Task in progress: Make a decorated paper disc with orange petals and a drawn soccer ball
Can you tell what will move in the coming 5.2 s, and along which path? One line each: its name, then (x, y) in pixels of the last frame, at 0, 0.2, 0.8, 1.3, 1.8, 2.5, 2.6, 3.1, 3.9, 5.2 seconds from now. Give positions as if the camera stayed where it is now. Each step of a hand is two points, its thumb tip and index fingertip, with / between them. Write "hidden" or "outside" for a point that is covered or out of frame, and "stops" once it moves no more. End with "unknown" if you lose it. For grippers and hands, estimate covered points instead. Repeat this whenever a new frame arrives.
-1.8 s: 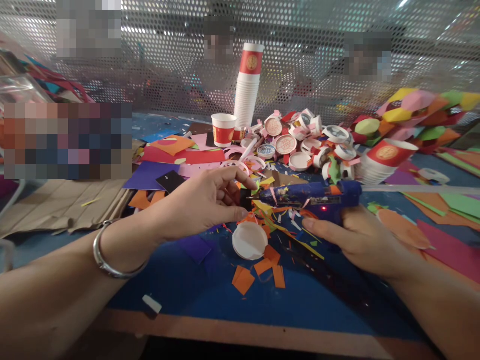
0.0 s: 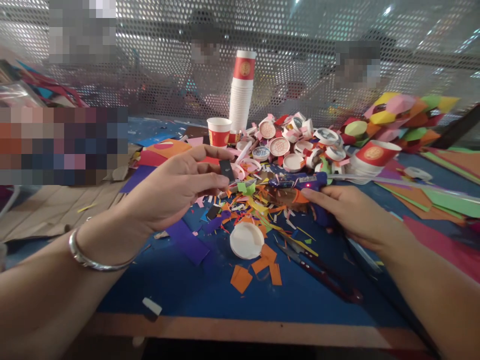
blue hot glue gun: (307, 187) (304, 189) hidden hidden (299, 192) hidden hidden hidden hidden hidden
small black paper piece: (226, 170) (227, 174) (230, 180) (195, 133) (213, 152) (233, 184) (237, 186) (243, 195) (241, 195) (251, 201)
purple paper strip: (215, 223) (215, 223) (215, 223) (215, 223) (211, 228) (236, 206) (244, 196) (250, 196) (250, 198) (258, 199)
left hand: (231, 181)/(235, 158) (232, 185)/(236, 165) (233, 190)/(240, 168) (195, 144)/(191, 119) (208, 148)/(211, 137) (234, 166)/(243, 175) (238, 169)/(246, 182) (253, 208)/(252, 192) (246, 203)/(250, 192) (242, 175)/(240, 173)
right hand: (297, 192)/(311, 211) (298, 196)/(326, 214) (238, 188)/(234, 184) (249, 188)/(244, 192) (231, 216)/(226, 213) (255, 201)/(257, 199) (261, 194)/(265, 193) (263, 193)/(269, 194) (262, 194)/(265, 193) (257, 200)/(267, 205)

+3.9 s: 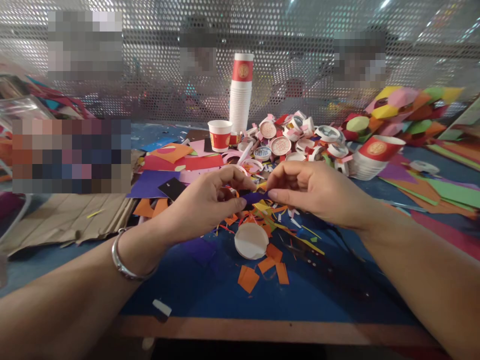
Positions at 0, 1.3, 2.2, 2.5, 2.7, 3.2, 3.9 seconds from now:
small black paper piece: (245, 195) (255, 201) (255, 204) (256, 204) (255, 204) (251, 195) (251, 195)
purple paper strip: (254, 198) (261, 199) (260, 203) (261, 204) (261, 203) (273, 190) (277, 192)
left hand: (250, 203)/(254, 192) (245, 175)/(243, 174) (256, 197)/(254, 201) (260, 201)/(252, 203) (266, 210)/(252, 201) (260, 199)/(247, 192) (236, 183)/(230, 175)
right hand: (266, 194)/(269, 193) (261, 200)/(271, 204) (259, 206)/(266, 206) (261, 205)/(268, 206) (261, 206)/(267, 206) (260, 200)/(269, 201) (265, 201)/(271, 201)

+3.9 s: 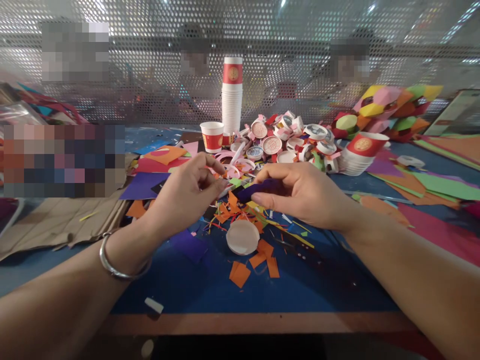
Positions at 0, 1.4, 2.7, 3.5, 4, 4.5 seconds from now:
blue hot glue gun: hidden hidden (306, 181) (317, 162) (328, 143) (308, 163)
small black paper piece: (239, 193) (230, 184) (223, 183) (222, 181) (227, 185) (230, 184)
purple paper strip: (260, 188) (247, 181) (214, 170) (212, 168) (218, 171) (220, 172)
left hand: (225, 182)/(220, 174) (235, 191)/(230, 183) (228, 181)/(227, 175) (220, 172)/(226, 170) (225, 178)/(223, 180) (230, 184)/(227, 183)
right hand: (252, 198)/(258, 198) (253, 190)/(251, 189) (301, 195)/(311, 194) (324, 180)/(327, 189) (337, 161)/(322, 171) (297, 196)/(311, 211)

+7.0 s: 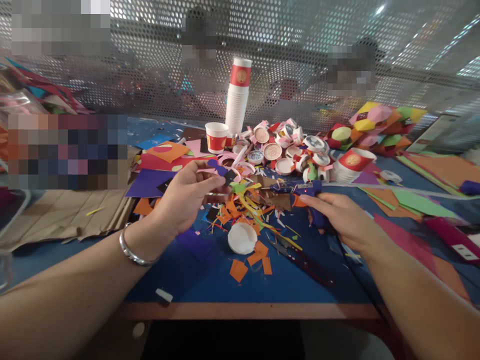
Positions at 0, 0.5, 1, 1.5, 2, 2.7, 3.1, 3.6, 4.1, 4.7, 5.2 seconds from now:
blue hot glue gun: (304, 191) (288, 208) (288, 208) (288, 208) (288, 208) (288, 208) (288, 208) (288, 208) hidden hidden hidden
small black paper piece: (229, 177) (212, 161) (208, 161) (201, 152) (209, 160) (213, 161) (214, 164) (218, 167) (237, 186) (238, 182) (241, 186)
purple paper strip: (217, 167) (199, 154) (196, 152) (187, 144) (197, 149) (201, 150) (203, 153) (207, 156) (227, 175) (224, 174) (230, 172)
purple paper strip: hidden hidden (194, 246) (194, 246) (194, 246) (193, 246) (194, 247) (194, 253) (241, 211) (243, 205) (247, 199)
left hand: (227, 177)/(215, 167) (211, 164)/(197, 158) (208, 162)/(194, 154) (195, 155)/(184, 148) (203, 160)/(194, 152) (205, 162)/(196, 153) (210, 165)/(200, 155) (214, 167)/(204, 158) (232, 184)/(224, 174) (232, 183)/(221, 173) (237, 184)/(229, 179)
right hand: (298, 195)/(306, 212) (242, 207)/(245, 210) (214, 216)/(217, 212) (209, 224)/(209, 227) (205, 252)/(205, 243) (204, 260)/(207, 239) (205, 260)/(209, 245) (207, 255)/(204, 263) (238, 202)/(247, 193) (239, 198)/(252, 192) (239, 196)/(258, 188)

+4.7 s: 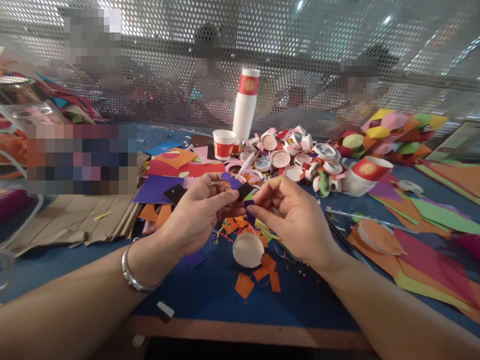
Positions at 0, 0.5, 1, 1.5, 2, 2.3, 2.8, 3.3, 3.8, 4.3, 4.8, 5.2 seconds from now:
small black paper piece: (245, 190) (249, 194) (250, 198) (251, 199) (253, 198) (253, 199) (253, 203) (255, 195) (265, 183) (252, 194) (247, 201) (249, 198)
purple paper strip: (232, 181) (238, 179) (241, 184) (244, 184) (243, 184) (244, 186) (243, 189) (244, 183) (260, 166) (244, 181) (235, 191) (237, 187)
purple paper strip: (251, 215) (255, 209) (256, 211) (256, 210) (255, 210) (257, 212) (258, 215) (259, 207) (272, 198) (261, 209) (256, 210) (257, 207)
white paper disc: (248, 250) (248, 250) (248, 250) (248, 250) (248, 250) (248, 250) (248, 250) (248, 250) (245, 243) (231, 202) (239, 190) (246, 191)
left hand: (239, 191)/(228, 180) (245, 192)/(236, 186) (248, 197)/(242, 198) (248, 197)/(242, 197) (251, 202)/(241, 201) (252, 203)/(242, 201) (256, 202)/(246, 205) (253, 197)/(247, 197) (243, 232)/(244, 235) (242, 191)/(232, 191) (243, 200)/(244, 190) (247, 202)/(244, 183)
right hand: (246, 207)/(260, 201) (246, 205)/(267, 197) (246, 206)/(266, 199) (244, 206)/(265, 201) (245, 206)/(265, 196) (247, 207)/(265, 196) (248, 210)/(264, 196) (255, 204)/(268, 191) (268, 191)/(282, 180) (257, 203)/(264, 190) (253, 205)/(260, 195) (253, 204)/(264, 192)

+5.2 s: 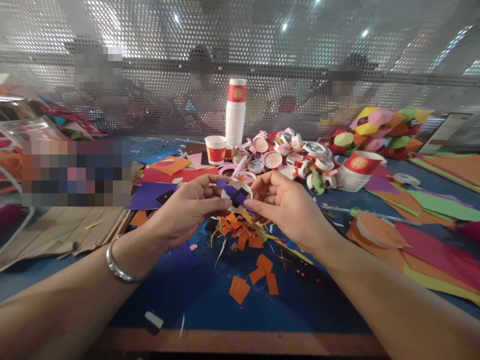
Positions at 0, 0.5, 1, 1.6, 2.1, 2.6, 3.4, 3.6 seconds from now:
small black paper piece: (239, 197) (239, 196) (237, 195) (238, 192) (240, 183) (240, 191) (231, 217) (230, 216)
purple paper strip: (227, 187) (226, 186) (223, 186) (225, 182) (229, 172) (227, 187) (214, 220) (214, 218)
purple paper strip: (246, 204) (244, 201) (242, 199) (243, 197) (247, 188) (249, 193) (238, 215) (238, 214)
white paper disc: (236, 191) (237, 190) (233, 190) (232, 187) (232, 186) (226, 200) (228, 224) (228, 222)
left hand: (236, 201)/(235, 183) (235, 197)/(229, 186) (235, 194)/(225, 188) (235, 193)/(229, 183) (234, 182)/(234, 180) (225, 181)/(226, 191) (241, 200)/(237, 206) (238, 198)/(238, 201)
right hand: (243, 203)/(255, 191) (236, 201)/(251, 189) (237, 202)/(250, 189) (242, 199)/(250, 191) (247, 193)/(253, 188) (255, 192)/(255, 191) (242, 214)/(241, 212) (240, 212)/(245, 209)

